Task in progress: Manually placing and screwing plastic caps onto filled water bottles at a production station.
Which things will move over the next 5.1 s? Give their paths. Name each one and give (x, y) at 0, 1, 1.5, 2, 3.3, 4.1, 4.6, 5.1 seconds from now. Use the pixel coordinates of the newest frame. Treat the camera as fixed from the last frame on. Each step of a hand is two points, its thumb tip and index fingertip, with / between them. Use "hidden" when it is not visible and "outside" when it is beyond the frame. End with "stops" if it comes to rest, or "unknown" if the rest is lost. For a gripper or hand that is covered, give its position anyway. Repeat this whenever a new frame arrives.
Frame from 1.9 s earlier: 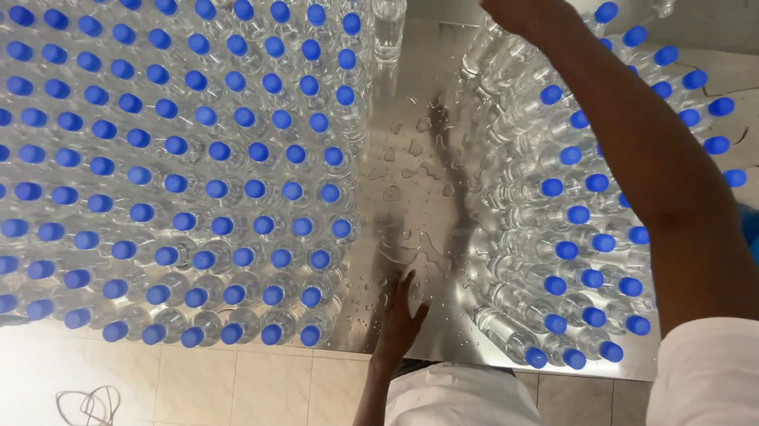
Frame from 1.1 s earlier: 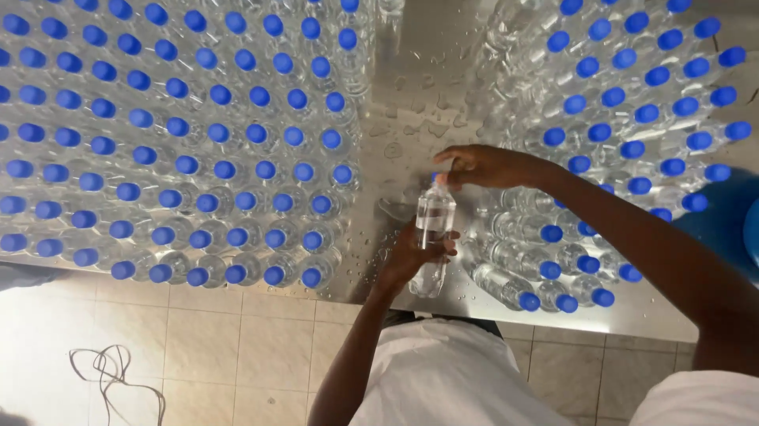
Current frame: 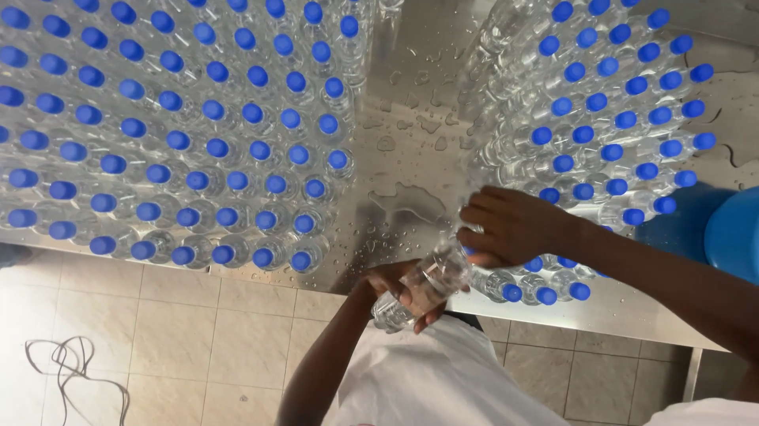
clear water bottle with blue cap: (425, 285) (404, 29) (389, 12) (389, 12) hidden hidden hidden hidden
clear water bottle with blue cap: hidden hidden hidden (480, 60) (424, 249) (423, 241) (393, 105) (377, 64)
left hand: (410, 301)/(452, 291) (426, 218)/(392, 181) (421, 238)/(396, 199) (433, 242)/(416, 206) (426, 286)/(434, 231) (422, 275)/(422, 220) (424, 211)/(385, 168) (416, 244)/(389, 203)
right hand: (471, 263)/(471, 235) (394, 13)/outside unknown

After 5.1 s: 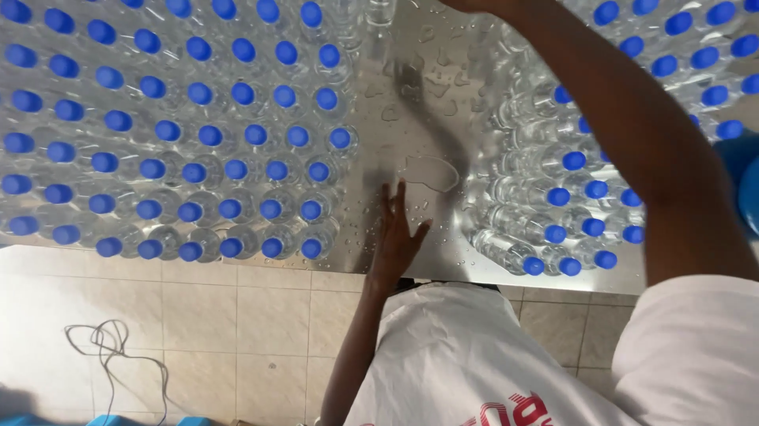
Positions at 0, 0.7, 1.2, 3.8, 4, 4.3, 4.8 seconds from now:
clear water bottle with blue cap: hidden (467, 200) (415, 203) (384, 49) stops
clear water bottle with blue cap: hidden hidden hidden hidden (521, 35) (454, 164) (411, 204)
left hand: (431, 222)/(400, 180) (481, 241)/(445, 172) (435, 222)/(412, 197) (424, 227)/(398, 189) (438, 227)/(417, 184) (465, 230)/(418, 169) (428, 222)/(416, 204)
right hand: (466, 27)/(479, 14) (482, 182)/(483, 161) (461, 170)/(453, 151) unknown

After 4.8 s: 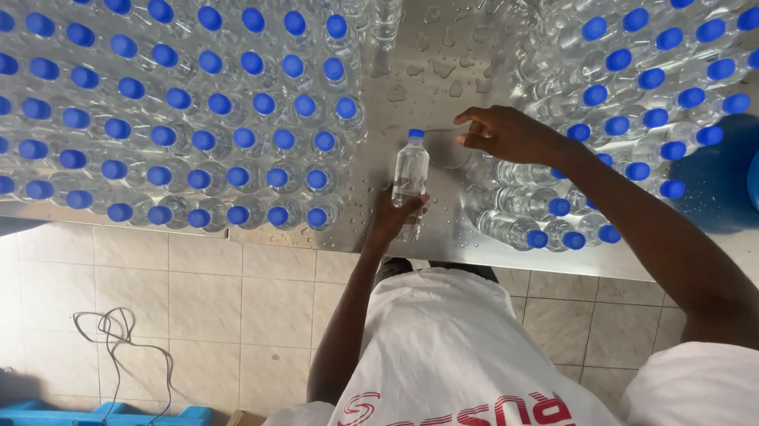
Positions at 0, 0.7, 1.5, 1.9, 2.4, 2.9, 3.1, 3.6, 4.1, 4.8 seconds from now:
clear water bottle with blue cap: (410, 181) (437, 199) (445, 181) (393, 85) (361, 29) stops
clear water bottle with blue cap: hidden hidden hidden hidden hidden (557, 54) (540, 62) (436, 169) (404, 183) (439, 216)
left hand: (427, 200)/(416, 184) (448, 236)/(434, 198) (429, 212)/(426, 165) (434, 183)/(393, 142) (431, 199)/(401, 158) (440, 212)/(422, 171) (444, 210)/(429, 170) (451, 202)/(414, 156) (425, 197)/(399, 180) (438, 256)/(445, 215)
right hand: (460, 141)/(456, 125) (459, 160)/(463, 147) (481, 148)/(499, 160) (382, 65)/(401, 54) (349, 14)/outside (558, 44)/(585, 30) (544, 54)/(566, 38) (458, 133)/(455, 120) (451, 144)/(443, 131) (464, 176)/(476, 167)

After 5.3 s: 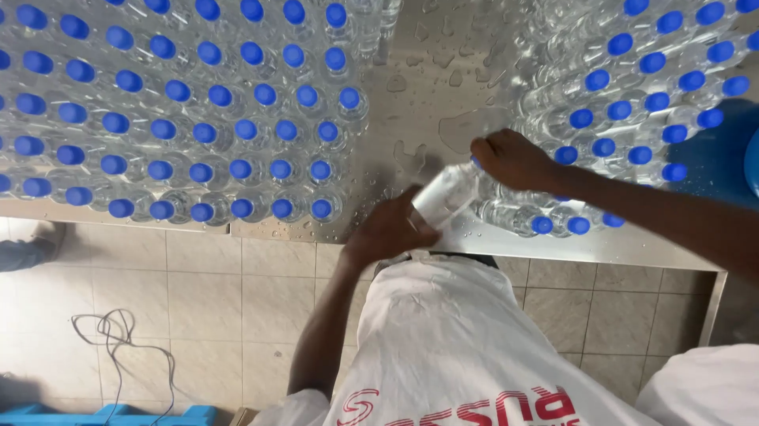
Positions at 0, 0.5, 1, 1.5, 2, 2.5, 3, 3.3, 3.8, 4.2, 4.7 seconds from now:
clear water bottle with blue cap: (444, 198) (401, 102) (373, 49) stops
clear water bottle with blue cap: hidden hidden hidden (539, 93) (449, 162) (419, 185) (439, 205) (425, 245) (416, 267) (433, 184) (380, 103)
left hand: (435, 236)/(431, 196) (429, 163)/(385, 122) (432, 189)/(397, 147) (458, 191)/(441, 149) (460, 204)/(445, 153) (434, 210)/(426, 181) (445, 244)/(442, 194) (416, 279)/(449, 245) (394, 289)/(443, 283) (429, 216)/(419, 170) (430, 192)/(389, 153)
right hand: (475, 157)/(495, 168) (391, 85)/(407, 71) (416, 64)/(415, 26) (545, 80)/(562, 73) (479, 118)/(472, 96) (450, 139)/(435, 129) (469, 155)/(495, 179) (478, 227)/(474, 198) (468, 265)/(469, 224) (462, 149)/(479, 164) (368, 90)/(378, 72)

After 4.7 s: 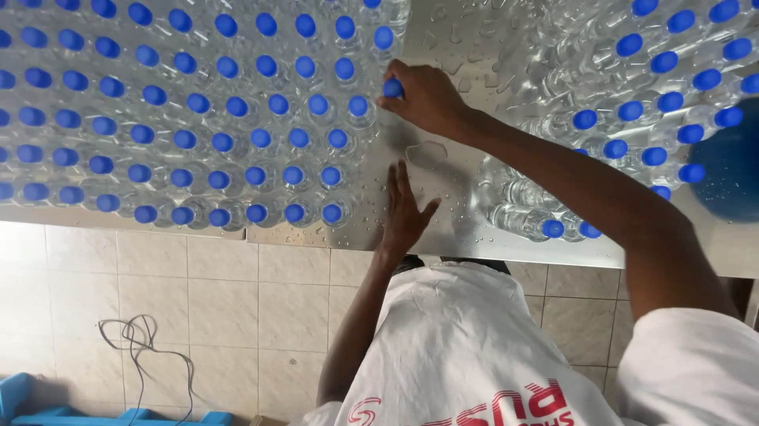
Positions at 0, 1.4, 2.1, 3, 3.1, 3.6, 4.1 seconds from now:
clear water bottle with blue cap: (390, 112) (380, 100) stops
clear water bottle with blue cap: hidden (415, 187) (441, 205) (457, 195) (452, 196) (453, 208) (411, 171)
left hand: (441, 199)/(399, 160) (442, 195)/(414, 182) (449, 229)/(448, 202) (463, 224)/(447, 178) (459, 226)/(446, 183) (453, 240)/(443, 203) (426, 186)/(395, 160)
right hand: (378, 100)/(388, 83) (468, 143)/(463, 126) (472, 171)/(458, 158) (496, 151)/(513, 152) (495, 171)/(490, 143) (495, 164)/(514, 173) (422, 155)/(425, 144)

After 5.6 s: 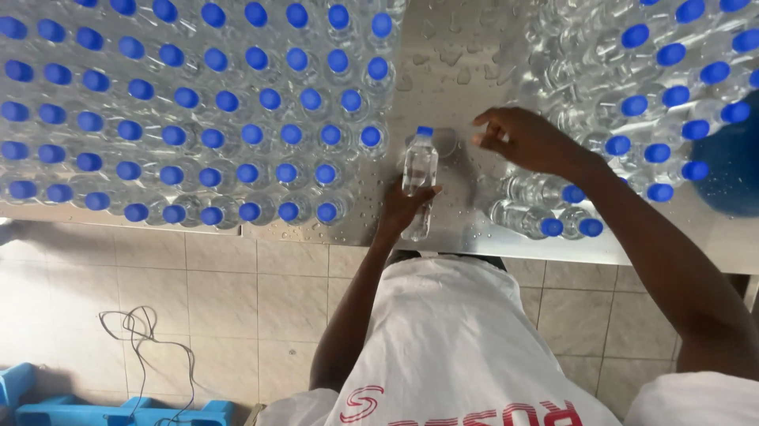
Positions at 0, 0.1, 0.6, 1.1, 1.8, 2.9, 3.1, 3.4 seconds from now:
clear water bottle with blue cap: (419, 182) (417, 184) (443, 189) (435, 250) (397, 191) (363, 164) stops
left hand: (444, 190)/(425, 172) (448, 189)/(419, 173) (462, 213)/(443, 178) (417, 274)/(444, 271) (413, 206)/(375, 186) (378, 189)/(375, 172) (379, 190)/(373, 175) (375, 188)/(366, 179)
right hand: (481, 143)/(476, 124) (470, 146)/(464, 128) (461, 148)/(485, 158) (480, 248)/(484, 212) (392, 195)/(389, 177) (601, 101)/(630, 90) (515, 123)/(516, 93) (390, 169)/(384, 120)

